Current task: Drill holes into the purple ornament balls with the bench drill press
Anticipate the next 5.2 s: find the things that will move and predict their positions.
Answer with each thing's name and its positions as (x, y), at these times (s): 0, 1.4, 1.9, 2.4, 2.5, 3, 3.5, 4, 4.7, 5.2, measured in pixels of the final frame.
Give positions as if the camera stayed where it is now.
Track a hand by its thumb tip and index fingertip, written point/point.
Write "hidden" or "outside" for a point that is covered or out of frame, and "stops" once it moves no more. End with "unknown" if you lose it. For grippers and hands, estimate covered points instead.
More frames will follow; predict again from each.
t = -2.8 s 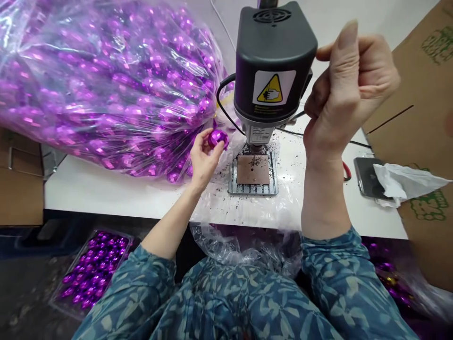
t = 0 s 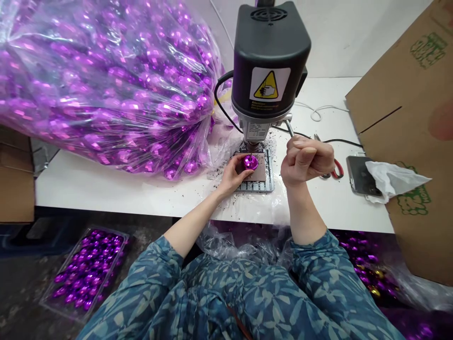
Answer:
drill press feed lever: (291, 131) (296, 109) (296, 112) (296, 114) (297, 114) (297, 115) (293, 123) (290, 126) (292, 122) (295, 114)
purple ornament ball: hidden hidden (224, 138) (239, 164) (240, 163) (249, 162) (251, 163) (251, 163) (251, 162) (241, 238)
left hand: (256, 170)/(248, 157) (223, 129)/(224, 127) (222, 138)/(222, 128) (241, 166)/(230, 160) (242, 164)/(232, 159) (252, 168)/(244, 156) (255, 171)/(247, 156) (255, 170)/(248, 156) (255, 170)/(247, 156) (245, 221)/(247, 209)
right hand: (308, 152)/(290, 144) (365, 25)/(312, 67) (345, 28)/(313, 67) (346, 32)/(311, 67) (345, 34)/(310, 69) (348, 37)/(310, 68) (351, 86)/(306, 104) (324, 122)/(302, 128) (338, 87)/(308, 99) (341, 33)/(315, 68)

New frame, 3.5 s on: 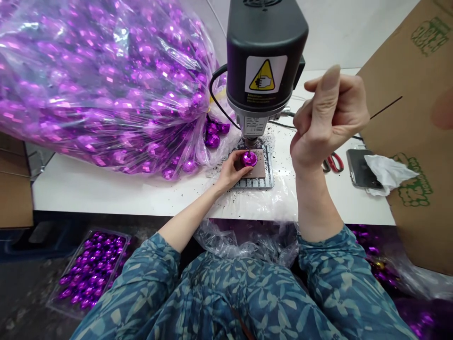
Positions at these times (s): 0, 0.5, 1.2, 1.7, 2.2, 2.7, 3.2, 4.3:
drill press feed lever: (292, 115) (289, 118) (291, 114) (293, 105) (294, 104) (294, 106) (295, 107) (290, 120)
purple ornament ball: (250, 160) (250, 159) (250, 159) (242, 236) hidden hidden hidden hidden
purple ornament ball: (212, 141) (212, 141) (212, 141) (212, 141) (216, 132) (238, 162) (247, 159) (250, 160)
left hand: (255, 167)/(246, 153) (255, 167)/(246, 153) (255, 166)/(246, 153) (246, 218)/(248, 206) (221, 138)/(217, 127) (242, 166)/(234, 154) (252, 167)/(245, 149) (256, 167)/(247, 153)
right hand: (353, 70)/(305, 95) (325, 112)/(301, 121) (339, 73)/(307, 89) (342, 11)/(314, 54) (344, 12)/(313, 55) (343, 20)/(310, 59) (346, 20)/(311, 61) (318, 128)/(297, 127)

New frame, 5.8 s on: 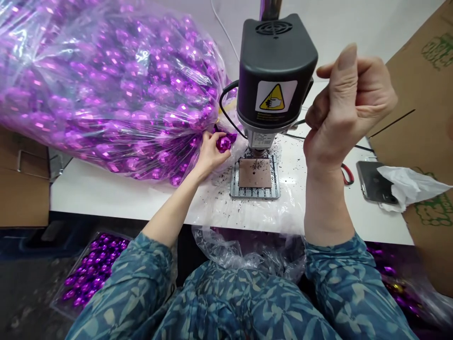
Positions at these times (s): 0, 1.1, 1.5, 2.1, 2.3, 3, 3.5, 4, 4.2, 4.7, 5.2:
drill press feed lever: (304, 121) (303, 126) (304, 126) (303, 126) (304, 126) (304, 126) (299, 134) (297, 139) (301, 126) (302, 120) (302, 120)
purple ornament ball: (224, 144) (249, 169) (253, 170) (249, 167) (252, 168) (257, 171) (256, 170) (255, 170) (256, 170) (245, 249) hidden
purple ornament ball: hidden (220, 150) (220, 150) (220, 150) (220, 150) (220, 150) (220, 150) (220, 150) (220, 150) (220, 150) (230, 158)
left hand: (226, 151)/(226, 135) (252, 174)/(247, 159) (256, 172)/(249, 159) (249, 166)/(245, 154) (254, 171)/(246, 154) (261, 178)/(254, 160) (259, 178)/(252, 161) (260, 177)/(253, 161) (261, 178)/(254, 162) (252, 238)/(256, 222) (221, 153)/(224, 145)
right hand: (355, 46)/(319, 79) (367, 52)/(313, 82) (387, 57)/(314, 86) (388, 58)/(313, 85) (397, 56)/(313, 83) (370, 57)/(315, 85) (340, 115)/(309, 123) (327, 145)/(305, 142) (357, 67)/(317, 91) (348, 34)/(318, 73) (369, 34)/(319, 73)

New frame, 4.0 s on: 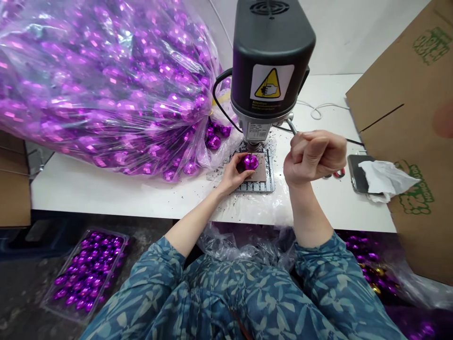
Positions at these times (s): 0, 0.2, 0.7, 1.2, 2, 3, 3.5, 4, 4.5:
drill press feed lever: (293, 128) (297, 115) (299, 108) (299, 108) (299, 111) (300, 111) (294, 122) (294, 126) (294, 126)
purple ornament ball: (251, 162) (251, 163) (244, 240) hidden hidden hidden hidden hidden hidden
purple ornament ball: (214, 143) (214, 143) (214, 143) (224, 151) (239, 161) (250, 162) stops
left hand: (255, 171)/(248, 155) (256, 171)/(249, 155) (248, 230)/(252, 214) (216, 146)/(219, 138) (237, 159)/(230, 159) (256, 171)/(248, 157) stops
right hand: (323, 134)/(301, 132) (358, 47)/(315, 77) (351, 7)/(316, 57) (373, 7)/(317, 57) outside/(316, 58) (354, 14)/(315, 57) (339, 97)/(309, 108) (321, 129)/(304, 125) (302, 144)/(295, 129)

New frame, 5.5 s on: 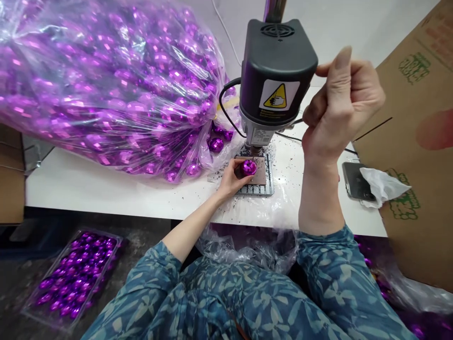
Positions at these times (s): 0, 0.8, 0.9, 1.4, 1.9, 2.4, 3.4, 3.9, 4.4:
drill press feed lever: (301, 121) (301, 120) (301, 120) (300, 122) (301, 122) (300, 125) (294, 137) (301, 121) (300, 121)
purple ornament ball: (217, 145) (217, 139) (217, 138) (238, 165) (248, 165) (251, 167) (251, 167) (250, 210) hidden
left hand: (253, 176)/(244, 163) (222, 144)/(219, 140) (222, 139)/(219, 135) (236, 162)/(231, 159) (250, 171)/(244, 159) (255, 174)/(249, 160) (256, 173)/(248, 160) (257, 223)/(252, 206) (222, 146)/(224, 140)
right hand: (368, 48)/(315, 79) (357, 51)/(314, 80) (359, 54)/(314, 81) (360, 57)/(315, 82) (347, 58)/(316, 81) (349, 72)/(315, 92) (317, 149)/(299, 142) (351, 53)/(315, 81) (355, 53)/(316, 83)

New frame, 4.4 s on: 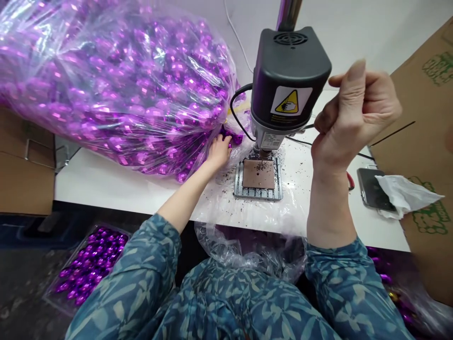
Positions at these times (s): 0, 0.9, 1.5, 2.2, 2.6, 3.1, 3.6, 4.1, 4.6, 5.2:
drill press feed lever: (312, 126) (312, 128) (311, 128) (312, 129) (314, 130) (314, 129) (308, 134) (307, 137) (306, 139) (310, 130)
purple ornament ball: (228, 143) (244, 167) (245, 169) (247, 171) (253, 167) (260, 171) stops
left hand: (231, 150)/(233, 143) (236, 154)/(247, 163) (238, 162)/(246, 165) (250, 174)/(242, 163) (257, 173)/(249, 161) (261, 179)/(259, 163) stops
right hand: (370, 60)/(329, 88) (381, 65)/(329, 91) (370, 63)/(330, 90) (364, 69)/(328, 92) (367, 72)/(327, 94) (390, 74)/(324, 94) (363, 97)/(322, 110) (343, 133)/(317, 137) (329, 152)/(310, 147) (361, 84)/(324, 102)

